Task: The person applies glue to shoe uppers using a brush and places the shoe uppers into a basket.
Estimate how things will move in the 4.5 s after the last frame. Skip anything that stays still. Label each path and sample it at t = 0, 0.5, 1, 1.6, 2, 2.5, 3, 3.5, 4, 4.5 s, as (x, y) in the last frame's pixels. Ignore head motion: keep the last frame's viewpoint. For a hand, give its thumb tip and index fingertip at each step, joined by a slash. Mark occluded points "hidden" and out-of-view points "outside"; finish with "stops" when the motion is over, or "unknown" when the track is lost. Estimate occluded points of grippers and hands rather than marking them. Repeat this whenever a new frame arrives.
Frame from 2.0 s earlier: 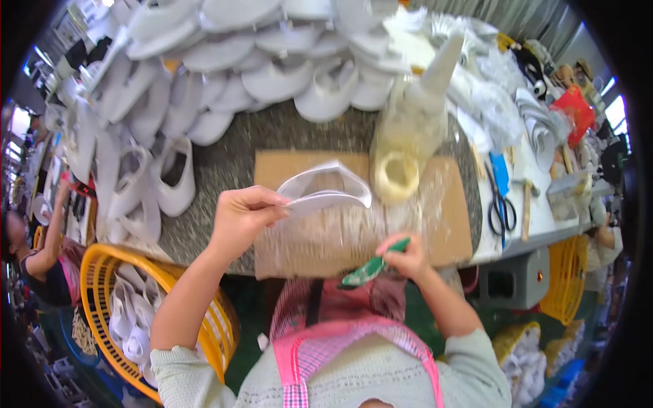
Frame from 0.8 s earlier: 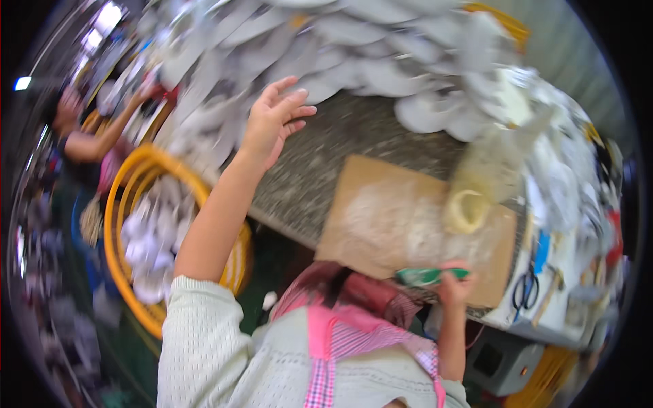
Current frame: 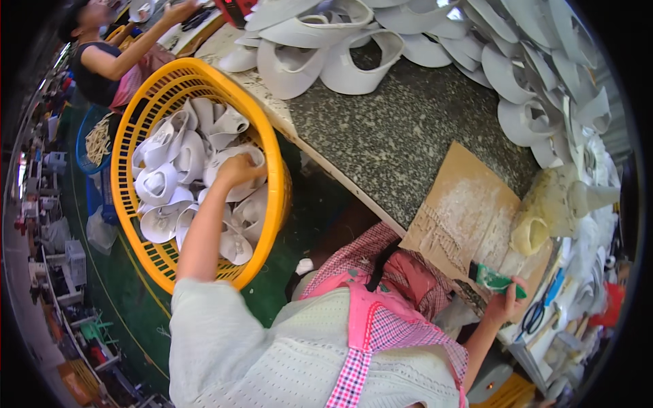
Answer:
green glue brush: (497, 280) (551, 271) (544, 280) (514, 201) (549, 256) (535, 283) (514, 235) (529, 216) (541, 253) (536, 268)
white shoe upper marked 25: (235, 171) (508, 193) (477, 196) (473, 202) (481, 201) (459, 192) (460, 180) (477, 186) (482, 168) (457, 156)
left hand: (263, 168)/(249, 166) (449, 206)/(464, 210) (439, 213)/(447, 208) (449, 225)/(453, 210) (461, 207)/(463, 198) (464, 219)/(458, 198) (470, 185)/(466, 193) (459, 145)/(476, 185) (494, 197)/(468, 181) (465, 149)/(434, 155)
right hand: (514, 286)/(516, 280) (556, 274)/(560, 270) (544, 291)/(549, 287) (514, 207)/(516, 200) (545, 256)/(549, 251) (543, 291)/(547, 286) (523, 248)/(531, 240) (532, 226)/(538, 220) (543, 260)/(547, 253) (536, 272)/(541, 266)

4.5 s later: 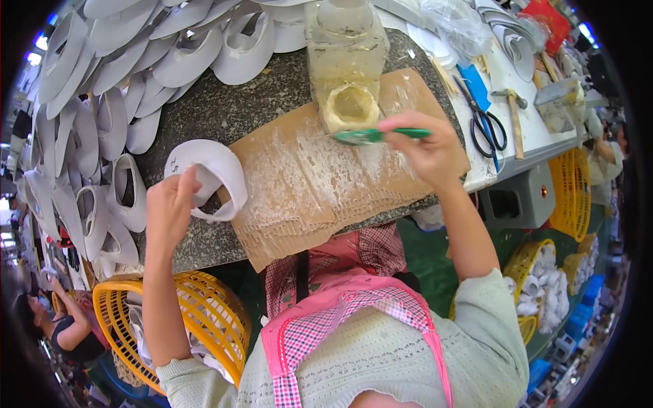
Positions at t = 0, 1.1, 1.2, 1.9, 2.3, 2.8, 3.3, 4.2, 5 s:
green glue brush: (380, 135) (314, 182) (313, 214) (325, 209) (286, 212) (312, 194) (299, 235) (343, 182) (383, 146)
white shoe upper marked 25: (207, 180) (245, 200) (248, 201) (246, 183) (258, 180) (264, 190) (252, 189) (261, 187) (261, 187)
right hand: (388, 135)/(383, 124) (327, 178)/(320, 173) (329, 209)/(319, 208) (328, 220)/(322, 213) (298, 214)/(289, 209) (327, 193)/(321, 185) (321, 233)/(312, 231) (353, 181)/(350, 166) (408, 152)/(406, 143)

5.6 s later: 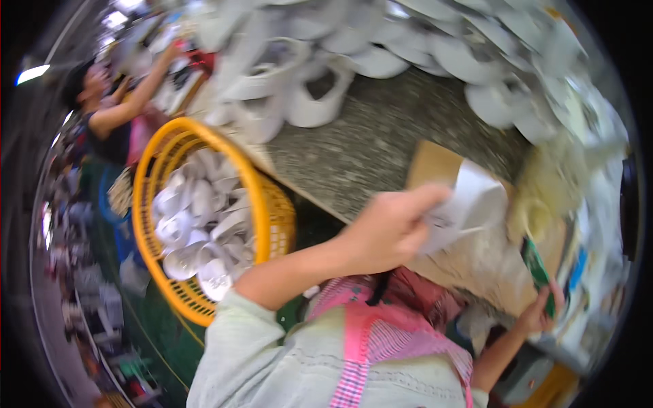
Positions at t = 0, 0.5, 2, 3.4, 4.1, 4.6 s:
green glue brush: (539, 273) (542, 233) (532, 265) (434, 218) (432, 231) (445, 252)
white shoe upper marked 25: (464, 207) (479, 184) (470, 204) (430, 211) stops
left hand: (420, 222)/(443, 196) (393, 167)/(406, 119) (430, 260)/(442, 243) (391, 259)/(404, 250) (391, 258)/(405, 250) (388, 254)/(401, 249)
right hand: (546, 288)/(552, 283) (548, 234)/(552, 227) (545, 267)/(549, 259) (444, 232)/(442, 224) (442, 250)/(435, 245) (448, 261)/(444, 256)

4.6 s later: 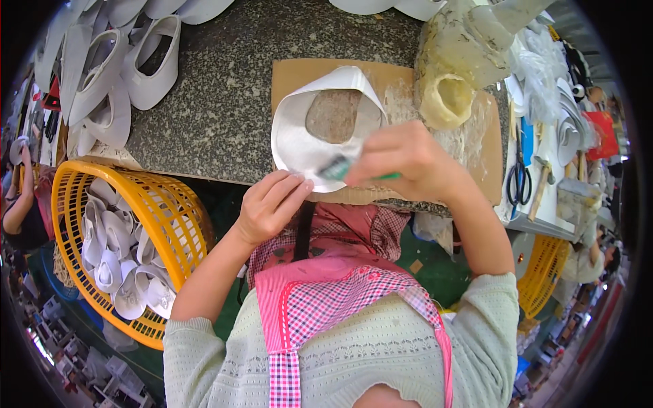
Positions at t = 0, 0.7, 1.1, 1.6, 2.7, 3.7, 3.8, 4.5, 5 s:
green glue brush: (355, 170) (397, 193) (396, 178) (395, 174) (364, 152) (426, 179) (429, 180) (383, 155) (356, 160)
white shoe upper marked 25: (326, 128) (328, 94) hidden hidden hidden hidden hidden hidden hidden
left hand: (295, 196)/(306, 184) (277, 128)/(283, 118) unknown
right hand: (364, 180)/(355, 176) (420, 180)/(418, 169) (419, 166)/(415, 157) (423, 163)/(418, 156) (393, 137)/(382, 127) (450, 172)/(444, 161) (455, 174)/(448, 162) (413, 132)/(408, 123) (382, 139)/(383, 130)

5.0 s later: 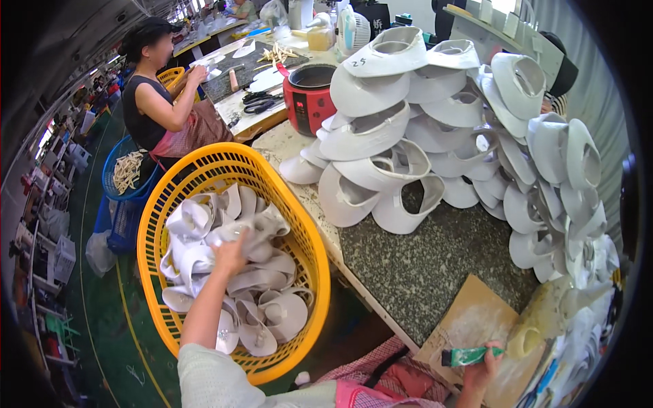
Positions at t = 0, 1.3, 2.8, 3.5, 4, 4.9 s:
green glue brush: (470, 356) (479, 374) (485, 370) (474, 367) (523, 360) (603, 301)
white shoe upper: (243, 233) (330, 312) (445, 293) stops
left hand: (248, 263)/(247, 230) (295, 310)/(305, 291) (437, 324)/(438, 308) (438, 319)/(442, 308) (462, 378)/(475, 368) (503, 387)/(503, 392)
right hand: (492, 352)/(492, 346) (499, 373)/(499, 366) (501, 372)/(500, 367) (494, 363)/(495, 359) (545, 367)/(546, 356) unknown

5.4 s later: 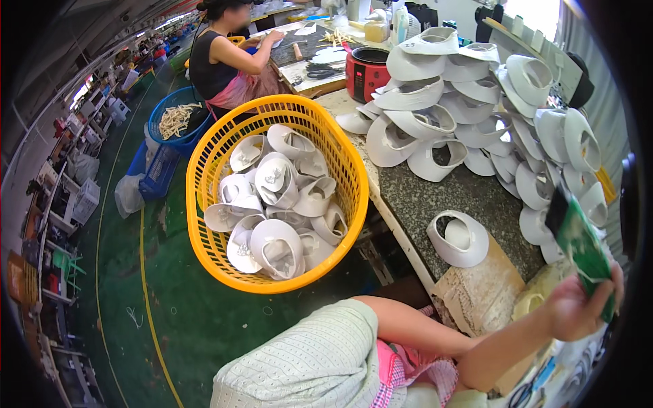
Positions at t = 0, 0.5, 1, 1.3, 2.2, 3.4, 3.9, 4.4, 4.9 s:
green glue brush: (581, 248) (545, 236) (540, 323) (533, 327) (496, 302) (515, 288) (524, 280) (537, 317) (529, 335)
white shoe upper: (458, 238) (458, 238) (475, 235) (478, 265) (480, 265) (487, 254) (488, 250) (494, 259) (490, 261)
left hand: (506, 349)/(507, 357) (449, 372)/(460, 368) (451, 247)/(465, 239) (450, 266)/(470, 268) (463, 280)/(468, 269) (498, 231)/(484, 255) (489, 214)/(482, 245) (502, 266)/(491, 261) (471, 287)/(483, 281)
right hand: (605, 300)/(611, 269) (561, 248)/(570, 240) (543, 325)/(546, 322) (533, 334)/(537, 328) (503, 303)/(504, 295) (517, 295)/(522, 287) (507, 298)/(512, 291) (542, 327)/(547, 321) (534, 342)/(538, 338)

